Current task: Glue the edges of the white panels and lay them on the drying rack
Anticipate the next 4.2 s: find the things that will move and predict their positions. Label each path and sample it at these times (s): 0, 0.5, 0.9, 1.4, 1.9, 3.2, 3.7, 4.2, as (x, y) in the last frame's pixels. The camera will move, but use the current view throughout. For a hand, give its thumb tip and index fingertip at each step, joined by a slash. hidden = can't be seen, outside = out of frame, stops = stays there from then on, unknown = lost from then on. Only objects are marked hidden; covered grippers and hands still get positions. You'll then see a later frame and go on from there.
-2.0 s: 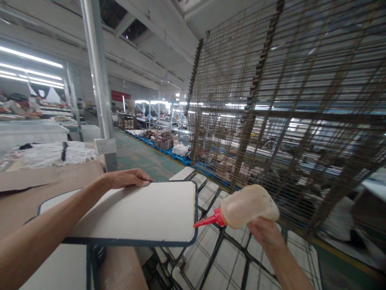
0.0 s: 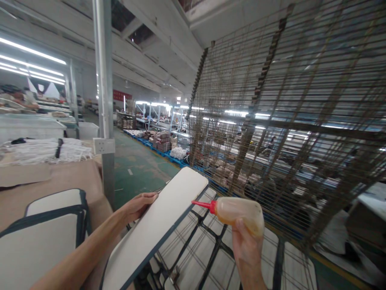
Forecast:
glue squeeze bottle with red nozzle: (236, 213) (231, 214) (228, 216) (226, 222) (221, 228) (209, 240) (224, 197) (227, 210)
white panel with dark trim: (158, 221) (161, 219) (163, 218) (165, 215) (165, 210) (163, 198) (168, 225) (174, 221)
left hand: (163, 199)/(164, 201) (166, 195)/(162, 198) (165, 194)/(164, 195) (167, 192)/(164, 193) (166, 189)/(164, 189) (161, 183)/(158, 183) (169, 196)/(168, 197) (174, 202)/(177, 196)
right hand: (237, 215)/(246, 206) (231, 216)/(239, 203) (228, 219)/(234, 205) (227, 225)/(231, 211) (222, 232)/(224, 220) (213, 245)/(219, 219) (223, 200)/(235, 192) (226, 214)/(234, 203)

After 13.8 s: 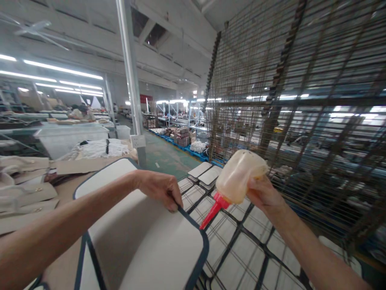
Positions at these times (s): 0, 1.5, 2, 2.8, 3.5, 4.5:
glue squeeze bottle with red nozzle: (239, 179) (233, 179) (230, 184) (230, 190) (236, 194) (220, 191)
white panel with dark trim: (144, 234) (124, 216) (121, 214) (121, 210) (134, 211) (143, 212)
left hand: (180, 218)/(181, 222) (161, 185)/(154, 195) (158, 181)/(149, 189) (155, 178)/(151, 185) (155, 178)/(151, 182) (155, 176)/(151, 180)
right hand: (247, 179)/(241, 156) (234, 182)/(239, 164) (232, 187)/(236, 167) (230, 194)/(233, 173) (234, 196)/(244, 181) (219, 191)/(227, 179)

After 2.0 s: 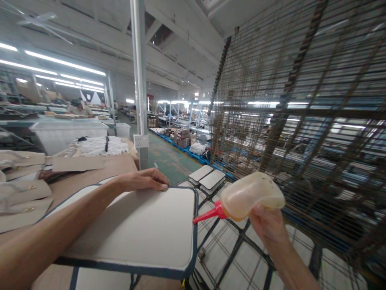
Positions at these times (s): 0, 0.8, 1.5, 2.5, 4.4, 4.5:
glue squeeze bottle with red nozzle: (249, 197) (248, 203) (253, 206) (234, 202) (223, 214) (223, 214)
white panel with dark trim: (130, 226) (127, 220) (140, 220) (149, 221) (159, 205) (158, 205)
left hand: (169, 189)/(158, 197) (164, 184)/(159, 192) (163, 184)/(158, 188) (163, 182)/(157, 185) (165, 166)/(162, 167) (165, 166)/(161, 167)
right hand: (253, 201)/(253, 178) (251, 209)/(249, 184) (252, 210)/(261, 193) (234, 202)/(241, 189) (224, 216)/(231, 194) (224, 217)/(231, 195)

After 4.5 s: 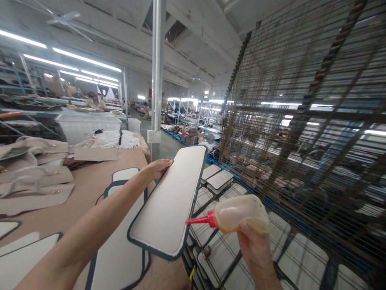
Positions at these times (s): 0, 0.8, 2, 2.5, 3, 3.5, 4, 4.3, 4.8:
glue squeeze bottle with red nozzle: (239, 215) (235, 217) (233, 218) (247, 208) (218, 204) (220, 200) (212, 208) (216, 215) (271, 188)
white panel with dark trim: (171, 200) (169, 194) hidden hidden (197, 182) (202, 182) (186, 188) (176, 191) (165, 195)
right hand: (241, 218)/(247, 197) (238, 221)/(242, 200) (233, 222)/(243, 214) (254, 208)/(247, 203) (225, 204)/(222, 201) (223, 201)/(223, 195) (221, 208)/(215, 202) (228, 216)/(220, 213) (276, 189)/(277, 182)

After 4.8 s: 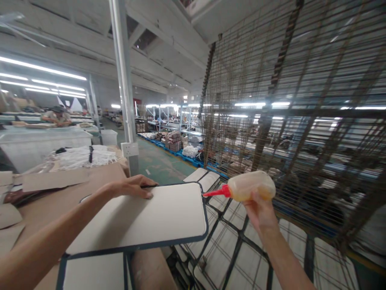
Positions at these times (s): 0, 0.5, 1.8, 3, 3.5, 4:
glue squeeze bottle with red nozzle: (249, 187) (251, 190) (253, 201) (246, 196) (236, 196) (229, 197)
white panel with dark trim: (142, 217) (144, 222) (134, 218) (146, 224) (148, 224) (152, 224)
left hand: (152, 198)/(157, 191) (153, 196)/(159, 193) (142, 198)/(154, 196) (151, 201)/(160, 200) (153, 201)/(161, 199) (153, 199)/(160, 199)
right hand: (252, 188)/(253, 179) (256, 193)/(256, 177) (257, 207)/(255, 180) (247, 196)/(255, 187) (236, 197)/(244, 185) (229, 197)/(236, 184)

